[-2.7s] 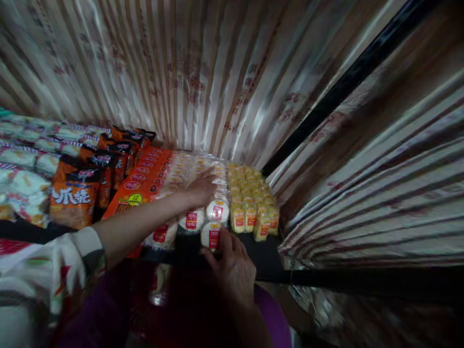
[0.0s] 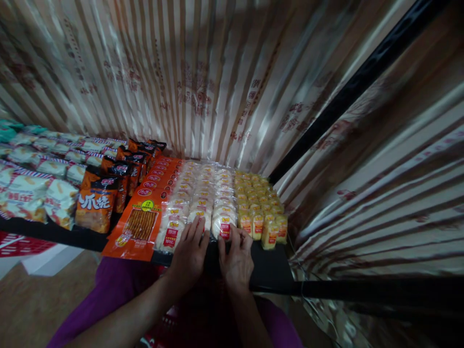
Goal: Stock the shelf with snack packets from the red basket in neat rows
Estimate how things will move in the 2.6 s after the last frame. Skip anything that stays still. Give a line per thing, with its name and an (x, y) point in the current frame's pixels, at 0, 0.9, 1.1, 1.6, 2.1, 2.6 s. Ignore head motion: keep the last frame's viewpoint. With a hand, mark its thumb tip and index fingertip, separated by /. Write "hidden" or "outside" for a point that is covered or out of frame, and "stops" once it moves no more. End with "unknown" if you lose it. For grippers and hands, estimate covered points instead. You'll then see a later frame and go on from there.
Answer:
left hand: (203, 243)/(209, 233) (218, 256)/(225, 241) (218, 256)/(224, 240) (216, 254)/(224, 239) (216, 256)/(224, 238) (212, 267)/(223, 247)

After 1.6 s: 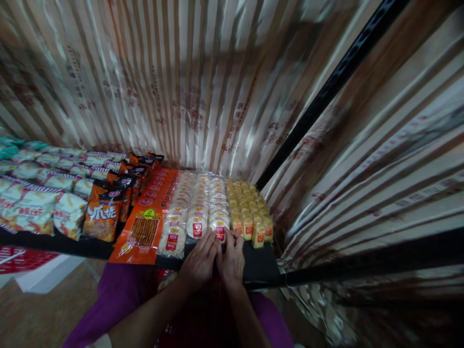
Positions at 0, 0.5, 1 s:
left hand: (213, 255)/(219, 241) (213, 256)/(219, 240) (209, 265)/(218, 247)

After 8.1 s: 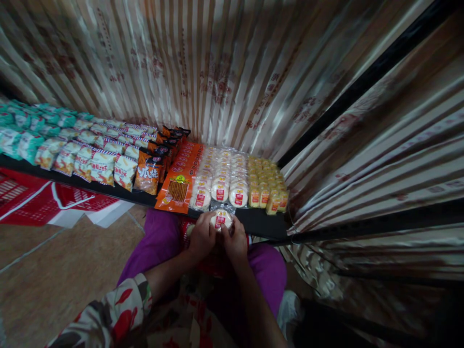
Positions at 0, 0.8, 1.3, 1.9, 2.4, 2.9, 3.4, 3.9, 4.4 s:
round white cake packet with red label: (221, 220) (222, 209) (221, 203) stops
left hand: (212, 224)/(216, 215) (214, 219)/(218, 204) (210, 217)/(216, 202) (208, 220)/(215, 204) (208, 221)/(215, 206) (209, 221)/(216, 207) (209, 218)/(213, 207) stops
right hand: (224, 223)/(231, 215) (226, 212)/(232, 205) (225, 207)/(231, 201) stops

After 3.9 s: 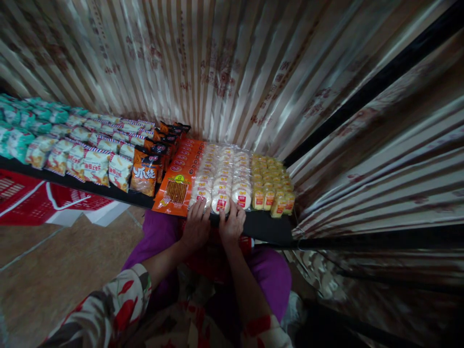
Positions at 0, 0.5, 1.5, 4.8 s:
left hand: (207, 221)/(211, 209) (209, 221)/(211, 209) (216, 232)/(220, 220) (198, 229)/(198, 232)
right hand: (223, 209)/(231, 200) (223, 209)/(230, 201) (226, 213)/(226, 204) (199, 235)/(195, 234)

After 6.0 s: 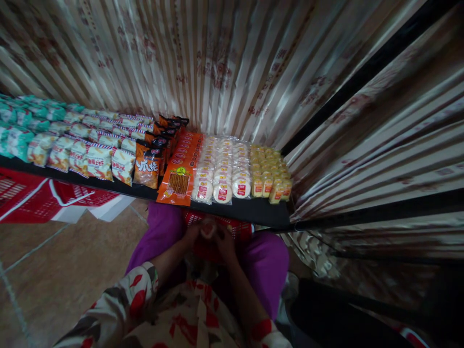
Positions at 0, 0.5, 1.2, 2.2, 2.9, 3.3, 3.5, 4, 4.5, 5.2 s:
round white cake packet with red label: (208, 229) (213, 234) (226, 228) (245, 206) (246, 198) stops
left hand: (206, 225)/(207, 224) (213, 233)/(213, 230) (218, 232)/(219, 222) (234, 208)/(236, 200) (237, 210)/(239, 196) (236, 211)/(237, 196) (234, 211)/(238, 197) (230, 210)/(236, 200) (237, 213)/(243, 203) (264, 213)/(271, 204)
right hand: (215, 234)/(215, 224) (219, 239)/(219, 231) (235, 230)/(235, 222) (250, 210)/(254, 204) (252, 200)/(255, 196) (250, 198)/(254, 194) (249, 197)/(253, 193) (248, 197)/(252, 193) (249, 199)/(251, 193) (290, 201)/(291, 196)

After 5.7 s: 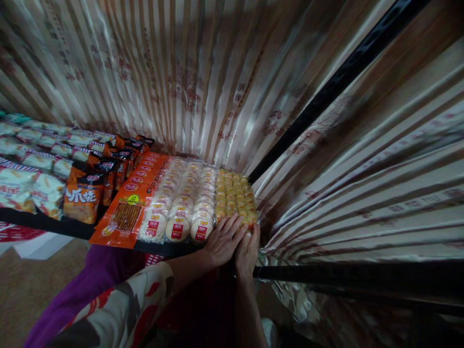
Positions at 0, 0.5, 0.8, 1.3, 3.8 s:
left hand: (240, 240)/(245, 227) (238, 237)/(243, 225) (241, 238)/(245, 225) (240, 237)/(244, 224) (236, 234)/(240, 220)
right hand: (249, 235)/(255, 225) (249, 233)/(253, 224) (251, 233)/(253, 224) (249, 230)/(253, 221) (248, 219)/(250, 210)

